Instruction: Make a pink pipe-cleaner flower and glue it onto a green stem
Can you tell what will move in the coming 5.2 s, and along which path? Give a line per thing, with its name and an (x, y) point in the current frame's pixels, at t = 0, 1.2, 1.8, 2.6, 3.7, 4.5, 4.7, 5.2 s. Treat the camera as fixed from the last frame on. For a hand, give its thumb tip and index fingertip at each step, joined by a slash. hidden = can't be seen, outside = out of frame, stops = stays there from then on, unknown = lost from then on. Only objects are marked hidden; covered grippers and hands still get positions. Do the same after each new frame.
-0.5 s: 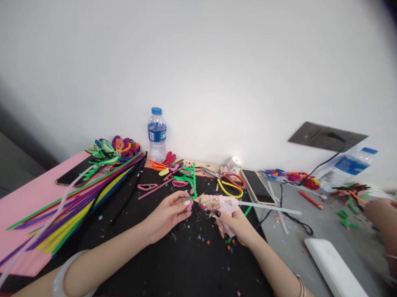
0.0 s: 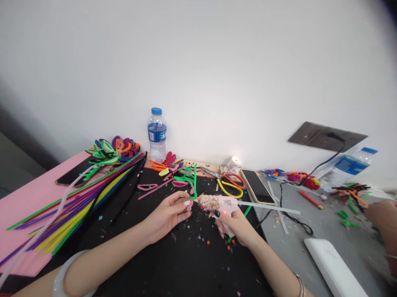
right hand: (216, 212)/(215, 213) (217, 213)/(216, 213) (215, 216)/(217, 222) (215, 216)/(216, 219) (216, 221)/(219, 222) (215, 218)/(220, 221) stops

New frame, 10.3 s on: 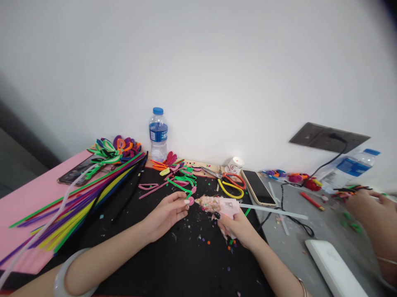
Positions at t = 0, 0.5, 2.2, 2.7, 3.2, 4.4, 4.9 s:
pink hot glue gun: (225, 206) (226, 206) (255, 190) (283, 193) (289, 199) (290, 204) (290, 204)
green pipe-cleaner stem with pink flower: (190, 193) (190, 193) (193, 197) (195, 198) (195, 200) (205, 220) (205, 217)
left hand: (188, 201)/(188, 197) (188, 202)/(188, 196) (191, 205)/(190, 200) (192, 206)/(191, 202) (192, 208)/(191, 203) (200, 226)/(197, 221) (200, 222)/(196, 217)
right hand: (217, 215)/(217, 217) (217, 213)/(221, 220) (246, 193)/(244, 192) (279, 197)/(286, 196) (288, 207)/(292, 204) (204, 203)/(206, 204) (210, 207)/(216, 208)

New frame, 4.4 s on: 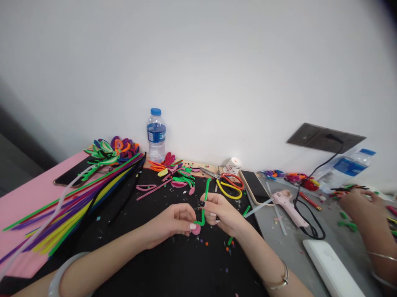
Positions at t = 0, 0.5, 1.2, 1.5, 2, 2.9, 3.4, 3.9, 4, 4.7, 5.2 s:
green pipe-cleaner stem with pink flower: (202, 221) (203, 218) (203, 216) (203, 216) (202, 215) (200, 213) (201, 214) (200, 212) (200, 213) (199, 211) (198, 210)
left hand: (197, 227)/(194, 222) (197, 223)/(194, 218) (196, 219)/(194, 216) (196, 221)/(195, 217) (195, 219)/(194, 215) (193, 215)/(193, 211) (195, 216)/(194, 213) (194, 215)/(193, 211) (193, 215)/(193, 212) (193, 212)/(192, 209) (192, 208)/(192, 204)
right hand: (201, 203)/(204, 205) (208, 207)/(213, 209) (209, 208)/(214, 211) (208, 207)/(213, 211) (208, 206)/(213, 209) (201, 211)/(206, 216) (202, 211)/(207, 215) (201, 210)/(205, 217) (201, 209)/(205, 217) (199, 211)/(203, 219) (202, 210)/(199, 219)

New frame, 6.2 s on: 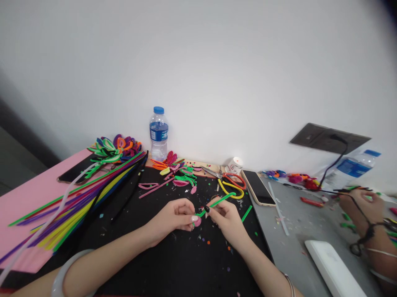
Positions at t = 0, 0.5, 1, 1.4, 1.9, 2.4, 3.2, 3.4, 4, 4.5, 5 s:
green pipe-cleaner stem with pink flower: (203, 213) (202, 212) (201, 209) (200, 209) (199, 209) (199, 209) (199, 209) (198, 209) (195, 208) stops
left hand: (199, 218)/(195, 215) (197, 214)/(195, 211) (194, 208)/(193, 205) (193, 207)/(193, 203) (193, 205)/(192, 202) (195, 208)/(193, 204) (194, 208)/(192, 203) (193, 207)/(191, 203) (191, 205)/(190, 198) (189, 202)/(188, 197) (189, 202)/(188, 197)
right hand: (207, 208)/(208, 211) (206, 210)/(207, 216) (208, 213)/(207, 219) (206, 215)/(204, 220) (206, 219)/(201, 219) (208, 214)/(205, 219) (208, 215)/(202, 217) (208, 218)/(199, 217) (203, 225)/(193, 213) (204, 224)/(193, 208) (203, 223)/(192, 213)

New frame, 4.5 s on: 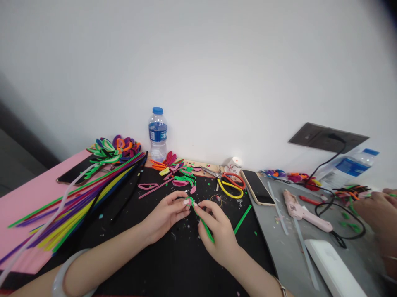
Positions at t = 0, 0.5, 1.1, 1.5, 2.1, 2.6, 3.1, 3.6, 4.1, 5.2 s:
left hand: (188, 202)/(187, 196) (188, 201)/(187, 196) (188, 201)/(187, 196) (189, 200)/(188, 196) (191, 203)/(192, 199) (191, 202)/(193, 197) (190, 201)/(193, 198) (189, 201)/(191, 198) (191, 206)/(183, 210) (191, 208)/(183, 200)
right hand: (204, 223)/(192, 208) (202, 222)/(191, 212) (200, 229)/(191, 211) (212, 207)/(204, 204) (201, 211)/(203, 225) stops

